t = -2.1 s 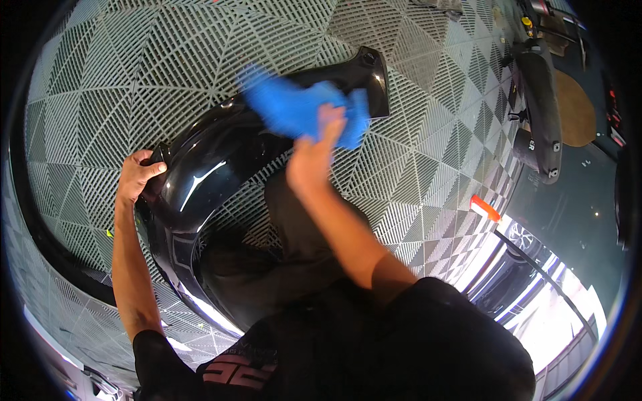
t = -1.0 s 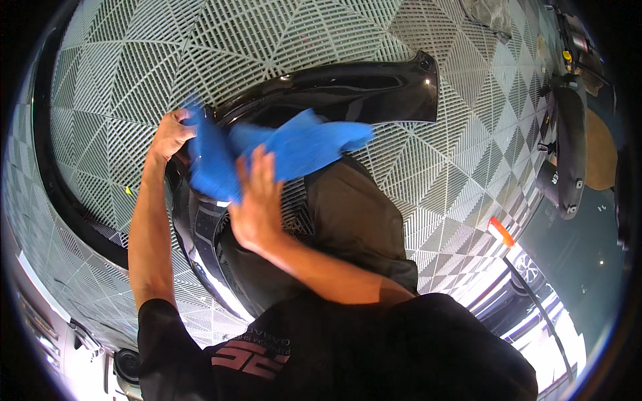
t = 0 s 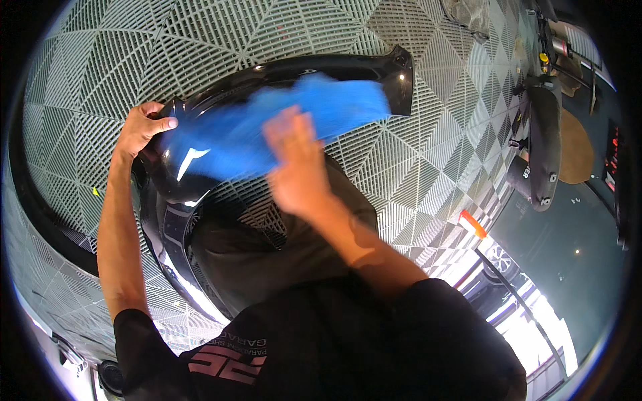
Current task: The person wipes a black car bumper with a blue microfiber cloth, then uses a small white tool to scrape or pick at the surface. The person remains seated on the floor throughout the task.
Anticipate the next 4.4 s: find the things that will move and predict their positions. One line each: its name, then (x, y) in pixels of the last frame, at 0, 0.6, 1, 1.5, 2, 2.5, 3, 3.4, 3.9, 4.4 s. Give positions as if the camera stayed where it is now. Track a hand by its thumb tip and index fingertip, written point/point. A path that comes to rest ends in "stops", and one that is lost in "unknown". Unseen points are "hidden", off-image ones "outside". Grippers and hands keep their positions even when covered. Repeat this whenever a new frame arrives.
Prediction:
blue microfiber cloth: (281, 122) (419, 110) (400, 86) (259, 71) (328, 53) (313, 53) (407, 59) (263, 84) (291, 58) (324, 52)
glossy black curved bumper piece: (181, 170) (198, 155) (199, 161) (195, 165) (202, 160) (208, 159) (206, 157) (179, 183) (187, 170) (190, 165)
left hand: (175, 122)/(168, 116) (172, 123)/(166, 117) (170, 127)/(165, 121) (170, 134)/(161, 125) (171, 142)/(157, 129) (169, 141)/(153, 134) (166, 145)/(155, 133) (175, 140)/(163, 125) (140, 98)/(169, 116) (133, 98)/(166, 120)
right hand: (273, 169)/(271, 123) (415, 106)/(428, 102) (376, 109)/(393, 93) (248, 129)/(241, 91) (285, 83)/(292, 55) (315, 106)/(307, 69) (395, 88)/(403, 70) (225, 160)/(210, 116) (275, 108)/(269, 71) (332, 98)/(322, 67)

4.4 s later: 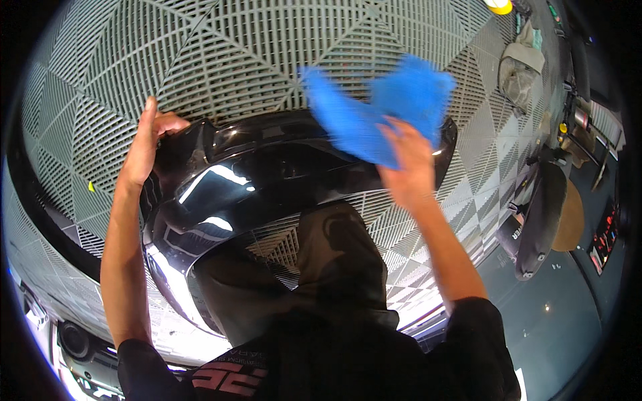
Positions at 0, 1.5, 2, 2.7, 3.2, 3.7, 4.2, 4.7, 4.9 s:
blue microfiber cloth: (386, 110) (426, 238) (419, 308) (167, 275) (213, 337) (186, 308) (273, 340) (266, 339) (297, 338)
glossy black curved bumper piece: (211, 195) (226, 150) (184, 297) stops
left hand: (153, 99)/(188, 133) (124, 134)/(144, 124) (437, 351)/(435, 322) (169, 268)/(148, 271) (204, 329)/(203, 334) (185, 303)/(172, 306) (263, 338)/(268, 338) (263, 335)/(260, 341) (295, 334)/(296, 340)
right hand: (378, 162)/(381, 128) (448, 228)/(441, 223) (452, 302)/(433, 268) (218, 215)/(164, 180) (218, 199)/(182, 163) (213, 183)/(175, 146) (209, 155)/(170, 113) (206, 208)/(170, 143) (224, 238)/(179, 172)

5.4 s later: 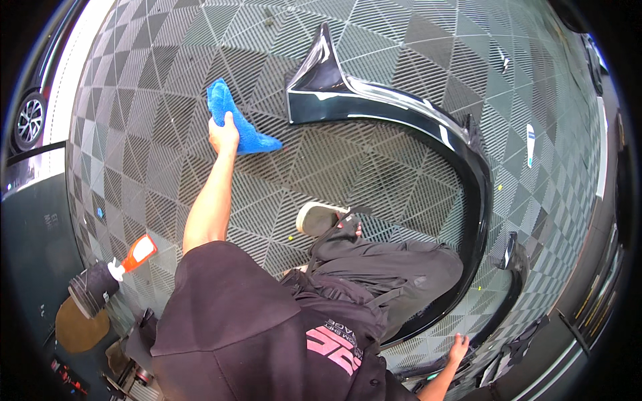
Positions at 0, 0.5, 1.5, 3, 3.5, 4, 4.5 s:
blue microfiber cloth: (233, 120) (223, 112) (218, 109) (213, 113) (297, 69) (279, 80) (284, 79)
glossy black curved bumper piece: (478, 206) (478, 206) (374, 130) (394, 142) (397, 152) (399, 155) (391, 137)
left hand: (230, 113)/(218, 116) (215, 105)/(198, 106) (220, 109)/(201, 109) (212, 109)/(200, 115) (302, 77)/(289, 73) (281, 89)/(268, 78) (297, 91)/(282, 85)
right hand: (458, 333)/(465, 334) (503, 302)/(514, 300) (343, 132)/(346, 81) (342, 52)/(341, 67) (342, 51)/(340, 65) (355, 50)/(353, 60) (350, 49)/(349, 60)

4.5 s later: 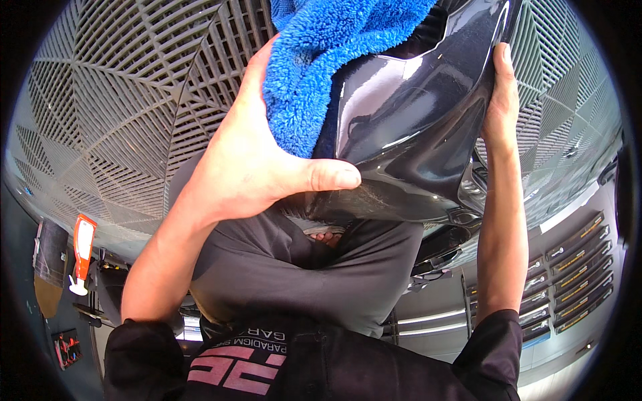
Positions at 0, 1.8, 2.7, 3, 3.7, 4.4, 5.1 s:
blue microfiber cloth: (321, 50) (320, 39) outside hidden hidden hidden hidden
glossy black curved bumper piece: (421, 135) (369, 135) (345, 132) (339, 135) (386, 167) (386, 173) (347, 162)
left hand: (362, 182)/(303, 39) (334, 78)/(298, 45) unknown
right hand: (502, 48)/(471, 38) (497, 38)/(459, 31) (506, 46)/(441, 37) (501, 47)/(443, 50) (506, 69)/(456, 75) (509, 73)/(442, 81) (486, 40)/(454, 66)

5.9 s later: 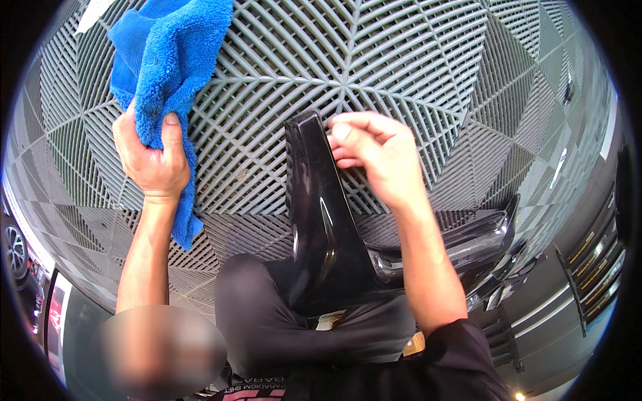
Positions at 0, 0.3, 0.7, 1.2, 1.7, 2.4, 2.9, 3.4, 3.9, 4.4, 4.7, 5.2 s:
blue microfiber cloth: (169, 72) (167, 75) (294, 77) (296, 78) (277, 70) (284, 77) (285, 78) (284, 79) (270, 82) (293, 73) (271, 78) (289, 82)
glossy black curved bumper piece: (341, 261) (343, 263) (348, 261) (352, 261) (349, 249) (336, 235) (337, 233) (338, 233) (349, 228) (355, 245) (351, 244) (352, 241)
left hand: (171, 114)/(147, 96) (147, 101)/(148, 96) (331, 111)/(302, 88) (323, 112)/(300, 86) (291, 111)/(259, 75) (289, 121)/(266, 79) (289, 121)/(268, 77) (288, 122)/(263, 80) (282, 115)/(249, 72) (306, 108)/(285, 77) (290, 94)/(260, 62) (298, 105)/(272, 73)
right hand: (336, 128)/(331, 128) (321, 151)/(329, 132) (318, 160)/(326, 138) (318, 160)/(328, 138) (327, 121)/(325, 139) (322, 129)/(326, 142) (324, 135)/(328, 143) (325, 116)/(333, 146) (346, 110)/(337, 142) (343, 122)/(341, 146) (347, 123)/(328, 135) (350, 121)/(330, 134)

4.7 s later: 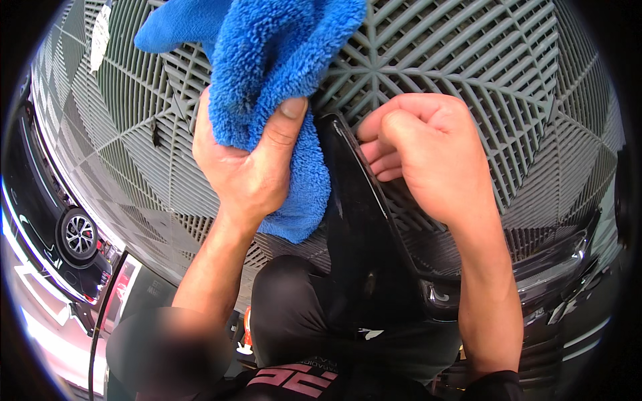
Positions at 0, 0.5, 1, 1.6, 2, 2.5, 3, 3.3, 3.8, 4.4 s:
blue microfiber cloth: (269, 80) (299, 79) (270, 84) (270, 60) (235, 53) (192, 22) (508, 394) (513, 333) (480, 302) (483, 298)
glossy black curved bumper piece: (386, 283) (383, 284) (377, 282) (398, 297) (539, 216) stops
left hand: (296, 96)/(254, 63) (316, 107)/(275, 71) (283, 102)/(257, 81) (264, 93)/(256, 78) (223, 54)/(216, 41) outside unknown
right hand: (391, 121)/(369, 137) (390, 120)/(368, 138) (355, 144)/(368, 144) (366, 123)/(366, 143) (530, 312)/(540, 302) (473, 279)/(511, 266) (491, 293)/(511, 275) (442, 317)/(448, 315) (401, 326)/(397, 328) (415, 324)/(409, 326)

